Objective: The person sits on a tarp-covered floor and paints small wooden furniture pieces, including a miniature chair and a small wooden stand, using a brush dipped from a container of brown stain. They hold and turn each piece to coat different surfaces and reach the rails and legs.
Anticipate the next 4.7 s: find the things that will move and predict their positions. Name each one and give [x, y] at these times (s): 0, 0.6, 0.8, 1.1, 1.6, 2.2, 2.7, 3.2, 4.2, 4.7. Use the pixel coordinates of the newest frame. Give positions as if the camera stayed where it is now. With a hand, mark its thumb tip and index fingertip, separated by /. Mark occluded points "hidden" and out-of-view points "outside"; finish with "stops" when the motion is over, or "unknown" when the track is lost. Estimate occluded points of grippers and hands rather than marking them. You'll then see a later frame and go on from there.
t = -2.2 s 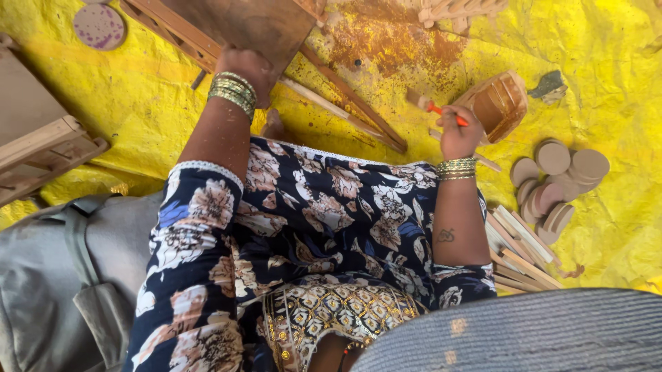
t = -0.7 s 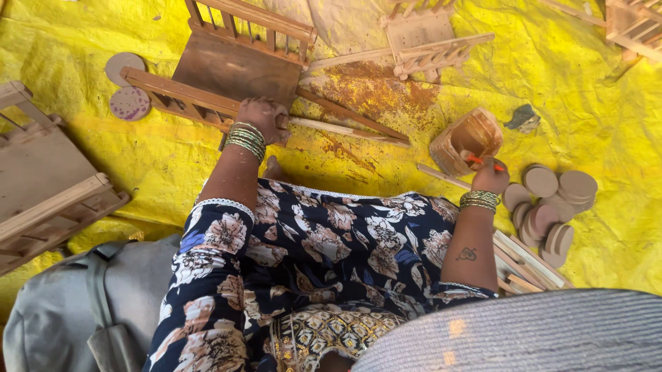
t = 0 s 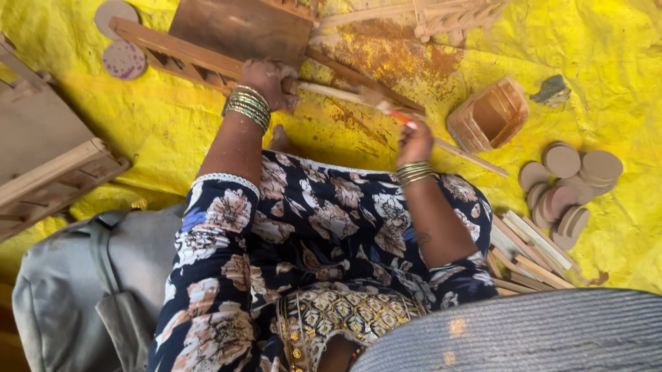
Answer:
orange-handled paintbrush: [389, 110] [338, 106] [323, 107] [327, 109] [361, 113] [360, 118] [365, 119] [395, 123] [426, 129] [363, 116]
left hand: [298, 105]/[295, 77] [300, 107]/[294, 92] [301, 108]/[295, 87] [300, 107]/[295, 91] [300, 106]/[294, 92] [301, 107]/[295, 94] [301, 106]/[295, 93] [299, 107]/[293, 85] [293, 105]/[289, 89] [294, 105]/[289, 90]
right hand: [425, 112]/[414, 113] [346, 104]/[345, 99] [333, 109]/[332, 104] [332, 114]/[332, 108] [366, 115]/[366, 111] [353, 135]/[357, 124] [357, 134]/[362, 125] [392, 128]/[394, 120] [415, 133]/[424, 122] [369, 134]/[370, 121]

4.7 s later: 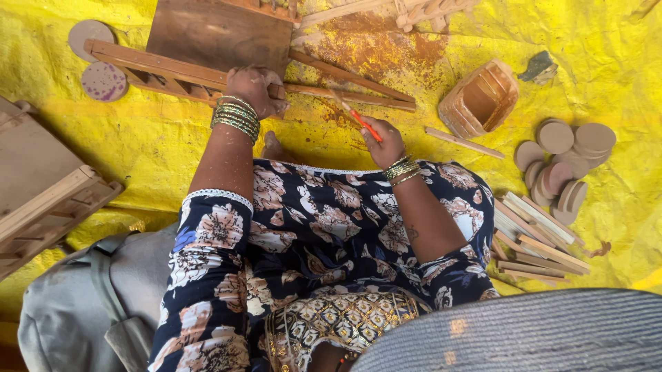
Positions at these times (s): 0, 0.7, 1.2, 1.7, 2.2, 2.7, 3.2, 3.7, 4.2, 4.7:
orange-handled paintbrush: [355, 114] [416, 118] [415, 125] [427, 114] [422, 118] [431, 119] [410, 121] [395, 116] [388, 116] [389, 116]
right hand: [363, 131]/[363, 118] [415, 121]/[418, 115] [416, 127]/[416, 123] [430, 120]/[428, 114] [423, 124]/[421, 118] [431, 125]/[428, 117] [412, 124]/[411, 117] [397, 122]/[397, 116] [389, 122]/[388, 115] [390, 122]/[389, 116]

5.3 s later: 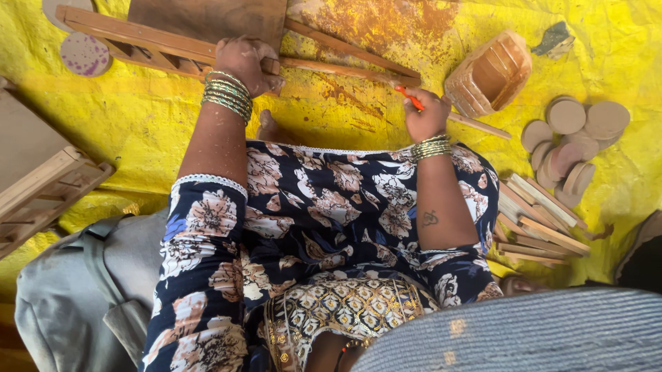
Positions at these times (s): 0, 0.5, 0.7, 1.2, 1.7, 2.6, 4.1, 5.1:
orange-handled paintbrush: [407, 94] [385, 91] [368, 93] [362, 91] [352, 88] [340, 87] [312, 91] [322, 87]
right hand: [404, 99]/[405, 93] [386, 101]/[386, 94] [371, 102]/[370, 93] [364, 101]/[364, 93] [358, 100]/[357, 91] [344, 101]/[343, 91] [315, 104]/[318, 94] [322, 87]/[324, 79]

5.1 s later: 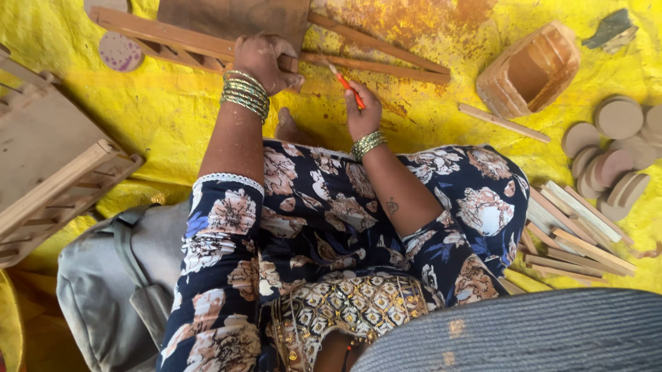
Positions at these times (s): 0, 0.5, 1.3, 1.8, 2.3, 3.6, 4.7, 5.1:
orange-handled paintbrush: [344, 83] [375, 84] [442, 81] [473, 84] [470, 79] [422, 64] [489, 89] [482, 82]
miniature wooden cart with rails and long shafts: [237, 18] [236, 11] [234, 10] [237, 8] [238, 7] [239, 9] outside outside
left hand: [305, 82]/[295, 58] [307, 80]/[298, 60] [309, 77]/[300, 60] [304, 80]/[295, 55] [305, 78]/[294, 58] [306, 67]/[289, 51] [300, 80]/[278, 54] [277, 14]/outside
right hand: [344, 82]/[347, 74] [378, 82]/[381, 75] [447, 74]/[450, 70] [478, 78]/[477, 74] [485, 67]/[480, 68] [426, 55]/[430, 54] [516, 83]/[509, 85] [503, 68]/[496, 69]

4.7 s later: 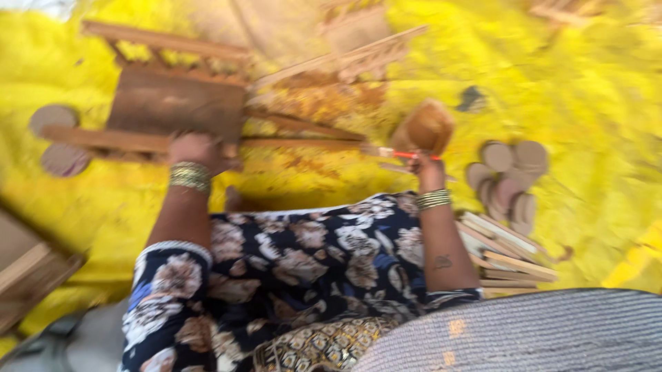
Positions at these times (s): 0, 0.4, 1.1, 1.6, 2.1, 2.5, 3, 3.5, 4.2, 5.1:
orange-handled paintbrush: [398, 154] [390, 149] [382, 143] [383, 144] [384, 147] [387, 149] [395, 154] [434, 150] [441, 151] [448, 154]
miniature wooden cart with rails and long shafts: [184, 106] [180, 97] [241, 73] [285, 106] [284, 97] [284, 98] [293, 98] [290, 98] [287, 94] [281, 96]
left hand: [241, 167]/[218, 150] [213, 120]/[184, 103] [154, 52]/[155, 59] [216, 74]/[212, 84] [215, 70]/[207, 69] [217, 69]/[207, 66] [285, 108]/[235, 72] [294, 120]/[257, 76] [296, 118]/[257, 72] [288, 147]/[255, 104]
right hand: [415, 146]/[411, 149] [402, 137]/[398, 139] [394, 132]/[388, 138] [396, 135]/[390, 137] [394, 135]/[388, 137] [395, 136]/[391, 139] [403, 142]/[398, 148] [436, 137]/[430, 136] [455, 145]/[453, 140] [460, 145]/[459, 145]

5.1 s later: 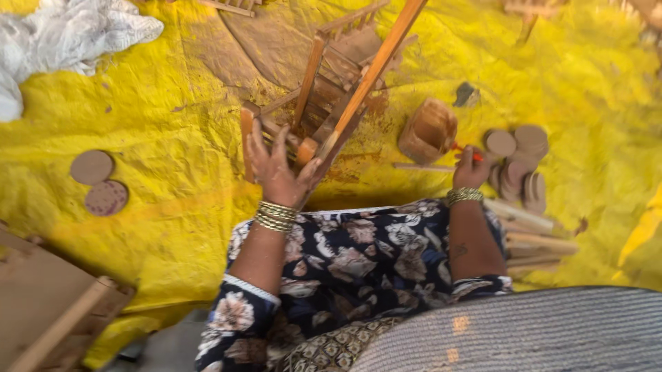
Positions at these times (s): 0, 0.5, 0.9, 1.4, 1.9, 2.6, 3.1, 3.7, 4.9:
orange-handled paintbrush: [461, 150] [452, 137] [459, 140] [444, 141] [440, 142] [452, 138] [447, 146] [359, 167] [341, 179]
left hand: [320, 164]/[286, 129] [306, 157]/[268, 125] [305, 160]/[264, 128] [312, 157]/[287, 126] [309, 156]/[280, 122] [299, 145]/[267, 119] [301, 146]/[272, 120] [298, 144]/[285, 128] [303, 148]/[287, 125]
right hand: [471, 140]/[470, 140] [446, 130]/[448, 130] [475, 133]/[471, 134] [455, 131]/[452, 132] [450, 134]/[445, 134] [463, 130]/[459, 131] [456, 140]/[454, 138] [368, 197]/[366, 184] [345, 193]/[344, 187]

